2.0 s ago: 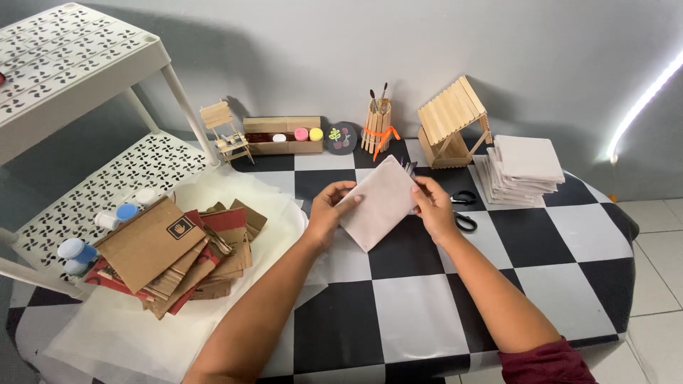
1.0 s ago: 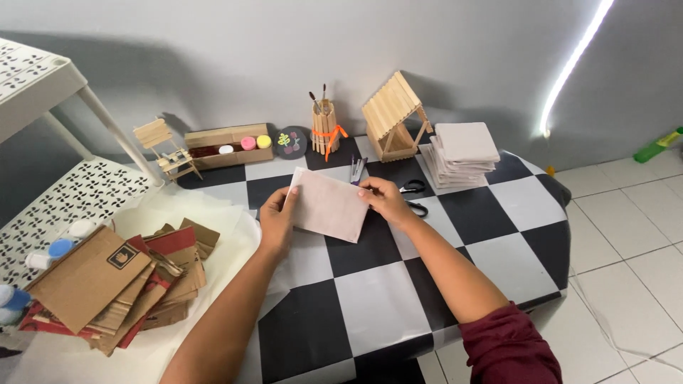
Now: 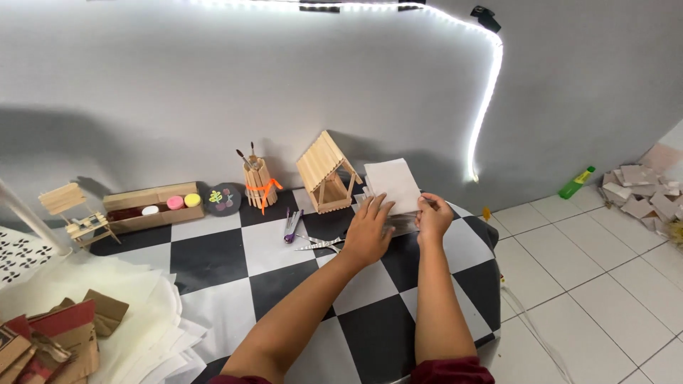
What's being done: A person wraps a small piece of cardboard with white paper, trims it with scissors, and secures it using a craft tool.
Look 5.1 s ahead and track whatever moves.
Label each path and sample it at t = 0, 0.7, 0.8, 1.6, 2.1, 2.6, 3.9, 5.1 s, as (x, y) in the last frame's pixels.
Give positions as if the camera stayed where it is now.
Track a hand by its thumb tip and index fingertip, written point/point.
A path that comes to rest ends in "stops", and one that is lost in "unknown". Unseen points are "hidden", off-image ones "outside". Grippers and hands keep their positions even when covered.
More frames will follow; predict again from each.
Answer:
white paper-wrapped card: (393, 186) (417, 194) stops
brown cardboard piece with black logo: outside outside outside outside outside outside outside (265, 274)
thin white paper sheet: hidden hidden hidden hidden hidden (201, 294) (243, 288) (264, 291)
left hand: (392, 228)/(393, 202) (372, 233)/(376, 209) (360, 237)/(365, 213) (203, 278)/(197, 267) (202, 295)/(213, 270) (178, 316)/(190, 283) outside (222, 267)/(219, 258)
right hand: (419, 198)/(421, 195) (419, 191)/(418, 189) (415, 193)/(411, 193) (245, 269)/(249, 269) (222, 275)/(230, 275) (235, 267)/(238, 270) (99, 337)/(100, 333) (295, 252)/(294, 253)

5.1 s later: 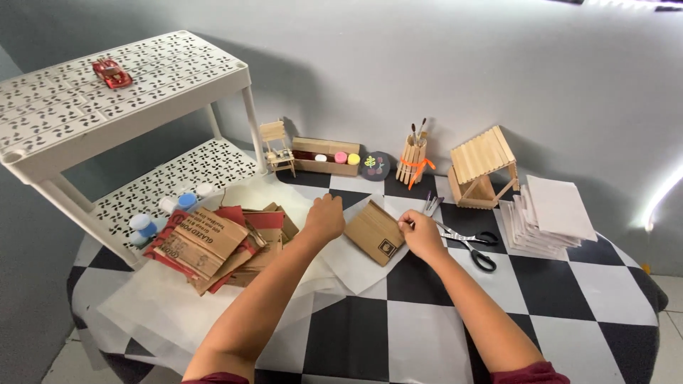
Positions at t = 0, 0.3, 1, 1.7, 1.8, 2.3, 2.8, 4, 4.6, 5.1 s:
brown cardboard piece with black logo: (375, 233) (384, 239) (392, 219) (385, 223) (383, 222) (386, 222) (383, 224) (387, 219) (405, 215) (388, 221)
thin white paper sheet: (365, 247) (373, 252) (386, 234) (381, 223) (379, 220) (382, 220) (381, 221) (381, 219) (378, 221) (382, 232)
left hand: (337, 215)/(336, 208) (368, 227)/(358, 221) (371, 229)/(365, 204) (357, 219)/(362, 197) (355, 215)/(355, 202) (362, 223)/(368, 200) (367, 228)/(373, 202) (367, 232)/(372, 201) (357, 222)/(365, 193) (371, 221)/(372, 210)
right hand: (401, 224)/(399, 225) (405, 232)/(405, 233) (406, 221)/(416, 201) (399, 227)/(416, 201) (400, 229)/(405, 212) (404, 230)/(400, 204) (401, 232)/(399, 204) (433, 216)/(431, 218) (421, 224)/(427, 231) (392, 244)/(396, 248)

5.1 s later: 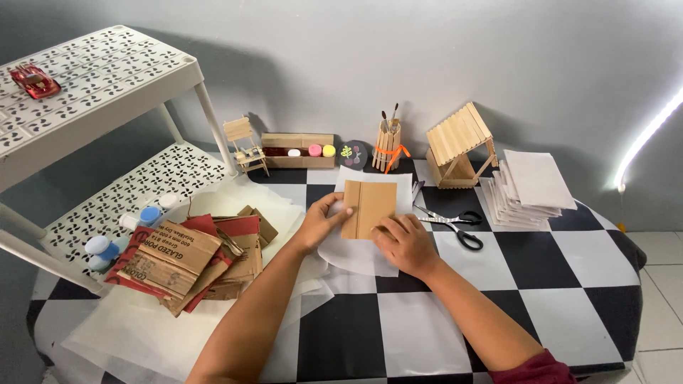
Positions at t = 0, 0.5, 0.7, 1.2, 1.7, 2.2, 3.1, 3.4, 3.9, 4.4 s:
brown cardboard piece with black logo: (369, 210) (373, 214) (375, 220) (371, 220) (369, 218) (369, 217) (370, 215) (358, 203) (347, 196) (373, 212)
thin white paper sheet: (366, 221) (368, 219) (371, 226) (369, 225) (367, 220) (368, 219) (370, 218) (358, 207) (350, 200) (372, 216)
left hand: (354, 210)/(355, 198) (357, 219)/(335, 171) (359, 224)/(359, 198) (350, 215)/(342, 175) (348, 211)/(333, 168) (355, 218)/(363, 197) (357, 221)/(370, 203) (340, 207)/(352, 187) (334, 212)/(341, 182) (357, 226)/(367, 194)
right hand: (377, 233)/(381, 236) (403, 200)/(401, 201) (384, 222)/(386, 209) (383, 223)/(384, 212) (383, 225)/(382, 217) (382, 227)/(384, 217) (385, 218)/(386, 218) (429, 208)/(424, 207) (463, 225)/(457, 217) (422, 196)/(399, 203)

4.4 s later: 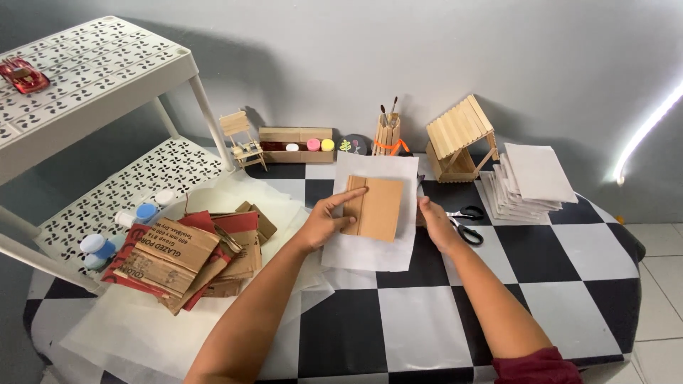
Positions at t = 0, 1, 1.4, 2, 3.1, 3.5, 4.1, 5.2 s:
brown cardboard piece with black logo: (372, 208) (371, 217) (372, 215) (375, 210) (356, 185) (354, 184) (364, 194) (363, 194)
thin white paper sheet: (371, 212) (372, 218) (372, 216) (375, 211) (357, 186) (355, 187) (365, 195) (364, 195)
black-handled scissors: (452, 219) (452, 219) (452, 219) (452, 219) (449, 215) (453, 222) (439, 234) (435, 235)
left hand: (356, 222)/(366, 189) (356, 220)/(364, 193) (354, 219)/(351, 175) (354, 210)/(345, 166) (341, 205)/(345, 170) (342, 206)/(346, 168) (346, 212)/(355, 176) (347, 212)/(356, 177)
right hand: (422, 191)/(398, 199) (386, 225)/(385, 216) (385, 223)/(384, 218) (387, 218)/(387, 213) (477, 237)/(459, 215) (483, 238)/(464, 224) (444, 255)/(431, 237) (442, 255)/(430, 238)

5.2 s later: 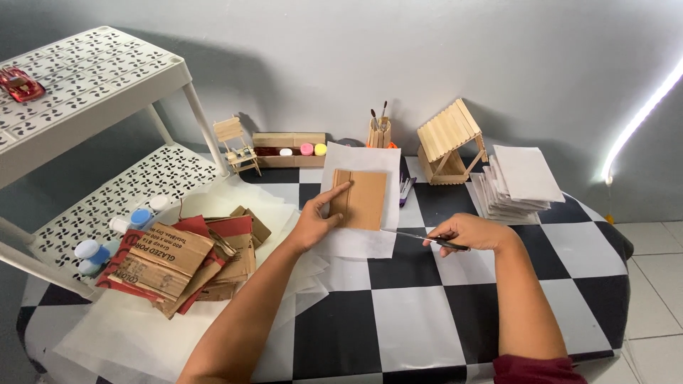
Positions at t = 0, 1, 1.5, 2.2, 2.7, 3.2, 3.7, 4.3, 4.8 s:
brown cardboard piece with black logo: (357, 199) (367, 217) (368, 216) (378, 202) (383, 229) (373, 219) (324, 162) (328, 164) (329, 164)
thin white paper sheet: (359, 201) (369, 218) (369, 218) (379, 204) (384, 233) (374, 219) (327, 161) stops
black-handled scissors: (429, 239) (445, 222) (444, 222) (422, 196) (413, 203) (415, 192) (375, 234) (368, 236) (366, 236)
left hand: (342, 218)/(350, 182) (347, 231)/(364, 199) (346, 231)/(364, 199) (365, 225)/(369, 186) (297, 182)/(328, 173) (362, 215)/(358, 213) (311, 173)/(301, 171) stops
right hand: (437, 258)/(425, 241) (450, 241)/(440, 226) (452, 242)/(441, 221) (392, 212)/(404, 197) (398, 228)/(401, 195) (400, 202)/(415, 182) (374, 250)/(374, 246) (367, 257)/(368, 248) (366, 259)/(365, 250)

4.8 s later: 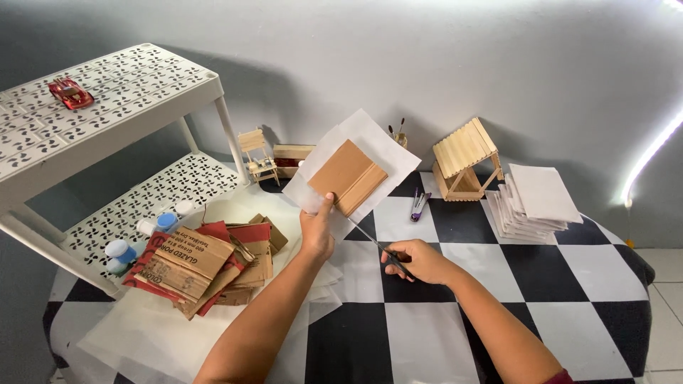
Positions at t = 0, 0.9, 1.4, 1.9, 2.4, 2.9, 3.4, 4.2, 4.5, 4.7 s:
brown cardboard piece with black logo: (348, 178) (348, 179) (349, 181) (350, 186) (356, 191) (374, 204) (384, 222) (385, 227) stops
thin white paper sheet: (351, 176) (353, 177) (353, 178) (355, 183) (362, 188) (379, 201) (388, 221) stops
black-handled scissors: (383, 251) (417, 221) (419, 223) (448, 216) (457, 216) (455, 221) stops
left hand: (334, 188)/(324, 185) (337, 189)/(325, 185) (336, 188)/(324, 186) (335, 191)/(327, 190) (336, 194)/(333, 195) (354, 202)/(349, 199) (366, 218)/(357, 211) (372, 224)/(366, 219) (373, 223)/(365, 216) (359, 205)/(357, 209)
right hand: (381, 273)/(380, 265) (411, 240)/(411, 236) (413, 244)/(412, 235) (451, 246)/(453, 215) (461, 230)/(467, 215) (445, 208)/(445, 205) (419, 221)/(420, 219) (412, 232)/(414, 219) (407, 235)/(416, 217) (412, 233)/(421, 214)

